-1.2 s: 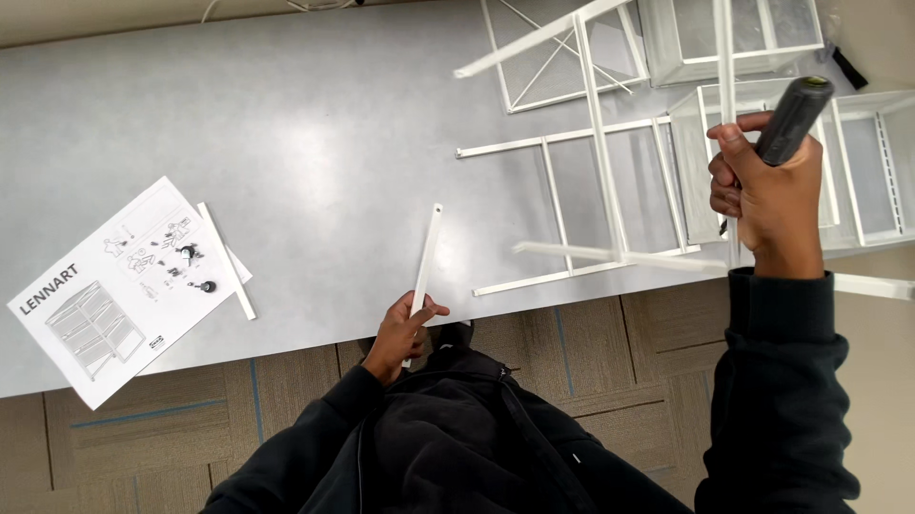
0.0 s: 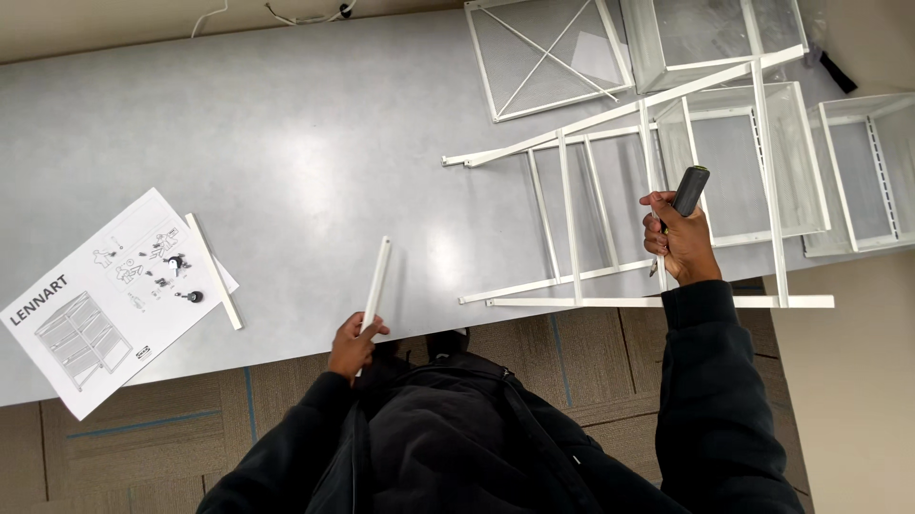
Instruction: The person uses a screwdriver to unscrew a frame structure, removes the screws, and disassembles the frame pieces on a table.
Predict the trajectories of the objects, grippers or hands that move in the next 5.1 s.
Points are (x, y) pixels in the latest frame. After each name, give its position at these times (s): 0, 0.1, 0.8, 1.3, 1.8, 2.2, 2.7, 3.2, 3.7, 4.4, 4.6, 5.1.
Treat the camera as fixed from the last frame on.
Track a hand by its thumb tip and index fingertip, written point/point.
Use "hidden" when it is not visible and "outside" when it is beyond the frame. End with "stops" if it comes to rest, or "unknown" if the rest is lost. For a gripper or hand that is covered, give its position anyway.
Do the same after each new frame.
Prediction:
white ladder-shaped side frame: (629, 201) (628, 198) (609, 178) (570, 188) (569, 214) (570, 213) (561, 205) stops
short white metal bar: (375, 290) (357, 297) (339, 327) (333, 334) (337, 337) (338, 347) (335, 367) (313, 357) (264, 337) (238, 284) (229, 275) (264, 273)
black-handled screwdriver: (683, 204) (683, 200) (648, 174) (607, 189) (608, 212) (614, 210) (609, 206) (539, 248) (469, 320) (419, 335) (413, 341) (392, 347)
left hand: (380, 322)/(382, 321) (365, 326)/(366, 325) (342, 358)/(346, 362) (337, 364)/(339, 368) (339, 366)/(339, 370) (340, 376)/(340, 380) (341, 392)/(338, 398) (320, 386)/(324, 391) (280, 371)/(279, 370) (247, 313)/(233, 303) (246, 308)/(238, 296) (278, 296)/(277, 279)
right hand: (651, 191)/(643, 197) (650, 188)/(643, 193) (620, 160)/(612, 169) (579, 181)/(582, 184) (587, 214)/(592, 214) (593, 215)/(601, 215) (589, 213)/(596, 202) (534, 254)/(531, 235) (449, 325)/(454, 312) (393, 338)/(405, 330) (386, 344)/(398, 336) (366, 349)/(378, 341)

